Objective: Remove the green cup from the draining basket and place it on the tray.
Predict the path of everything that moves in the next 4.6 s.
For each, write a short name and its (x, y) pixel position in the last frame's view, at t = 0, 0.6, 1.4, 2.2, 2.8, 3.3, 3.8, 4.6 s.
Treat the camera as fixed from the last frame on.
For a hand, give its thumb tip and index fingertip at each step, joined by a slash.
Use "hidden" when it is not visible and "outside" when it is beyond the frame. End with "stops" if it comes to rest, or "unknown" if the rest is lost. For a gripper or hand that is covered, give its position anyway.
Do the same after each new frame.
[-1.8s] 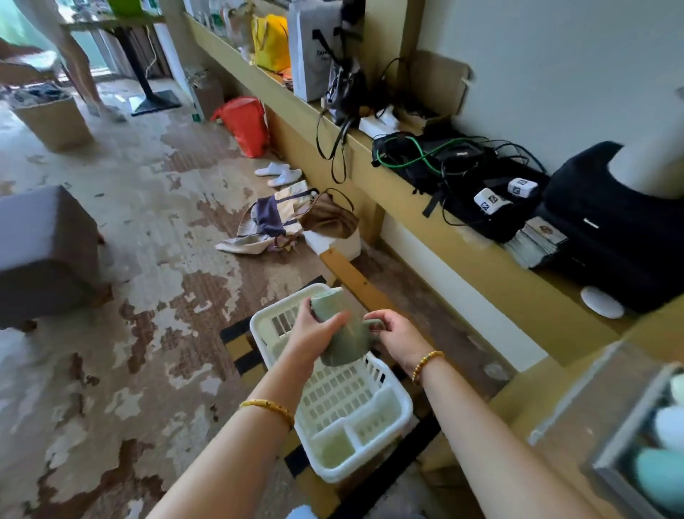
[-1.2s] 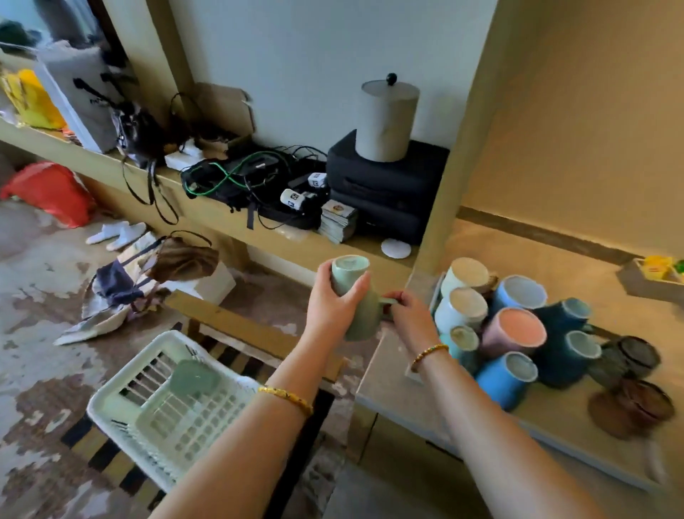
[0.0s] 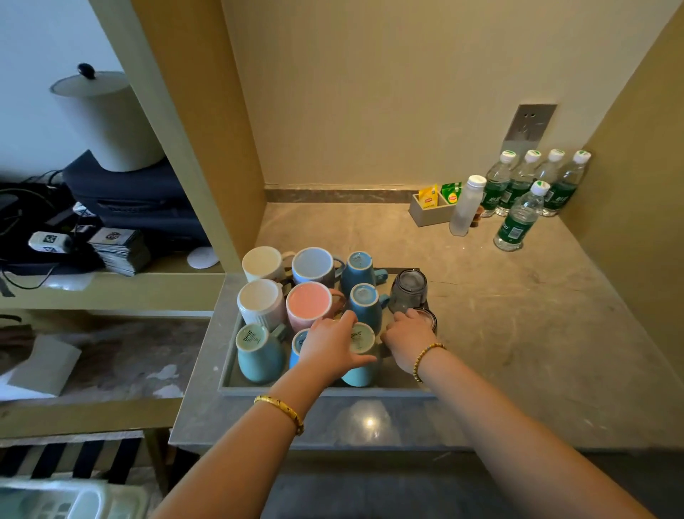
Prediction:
smoky gray glass cup: (408, 290) (408, 290) (408, 290) (409, 288) (403, 286) (401, 278) (405, 273) (405, 273)
brown glass cup: (424, 321) (424, 321) (424, 321) (424, 321) (420, 332) (418, 325) (416, 308) (410, 308)
left hand: (377, 357)/(355, 326) (377, 354)/(359, 322) (369, 354)/(355, 336) (415, 309)/(410, 294) (423, 343)/(423, 306) (418, 331)/(421, 293) (413, 314)/(415, 279) (385, 292)/(374, 274)
right hand: (393, 344)/(388, 338) (390, 328)/(388, 320) (365, 358)/(374, 337) (419, 286)/(426, 261) (403, 296)/(400, 263) (399, 288)/(395, 253) (428, 282)/(425, 266) (419, 276)/(411, 273)

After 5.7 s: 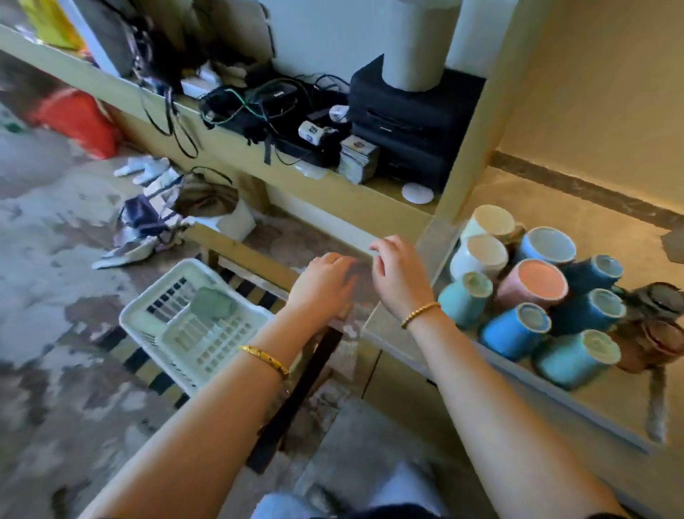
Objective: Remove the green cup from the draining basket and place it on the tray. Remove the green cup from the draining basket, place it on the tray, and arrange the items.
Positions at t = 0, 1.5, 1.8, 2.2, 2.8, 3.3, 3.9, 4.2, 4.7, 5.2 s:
light green mug: (213, 305) (205, 307) (169, 307) (109, 286) (123, 252) (305, 213) (656, 280) outside (669, 377) (646, 396)
left hand: (351, 275)/(355, 258) (200, 334)/(191, 333) (196, 326)/(166, 326) (95, 304)/(120, 313) (108, 241)/(110, 253) (304, 189)/(292, 186) outside/(671, 241) outside outside (679, 408)/(664, 369)
right hand: (380, 258)/(372, 249) (204, 310)/(206, 306) (180, 300)/(186, 301) (129, 283)/(120, 280) (148, 247)/(164, 252) (319, 223)/(326, 204) (681, 300)/(678, 263) outside outside/(680, 391) (675, 391)/(656, 382)

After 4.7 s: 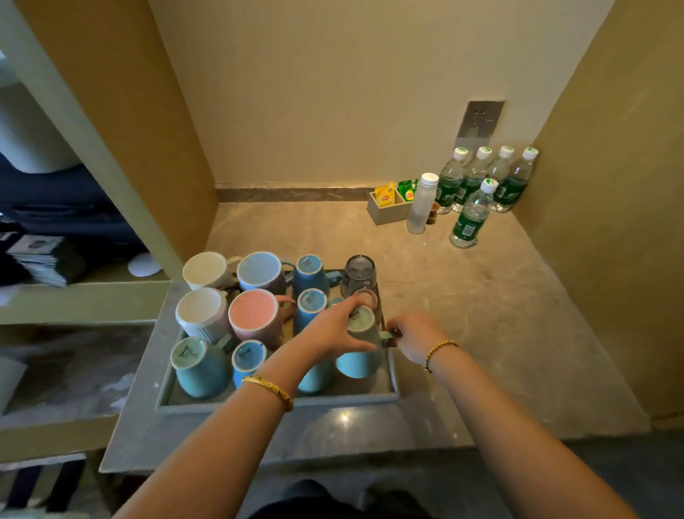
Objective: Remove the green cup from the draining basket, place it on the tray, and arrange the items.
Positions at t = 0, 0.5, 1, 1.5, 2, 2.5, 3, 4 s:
light green mug: (359, 344) (364, 362) (366, 364) (362, 363) (362, 363) (362, 363) (362, 363) (358, 359)
left hand: (376, 347)/(370, 304) (378, 362)/(363, 334) (382, 363)/(359, 335) (365, 327)/(349, 305) (320, 313)/(309, 281) (320, 312)/(310, 285) (326, 312)/(306, 280) (315, 364)/(320, 326)
right hand: (394, 335)/(386, 340) (388, 339)/(379, 338) (387, 337)/(377, 332) (357, 314)/(362, 283) (359, 322)/(359, 281) (350, 271)/(359, 245) (353, 271)/(373, 252) (355, 364)/(367, 325)

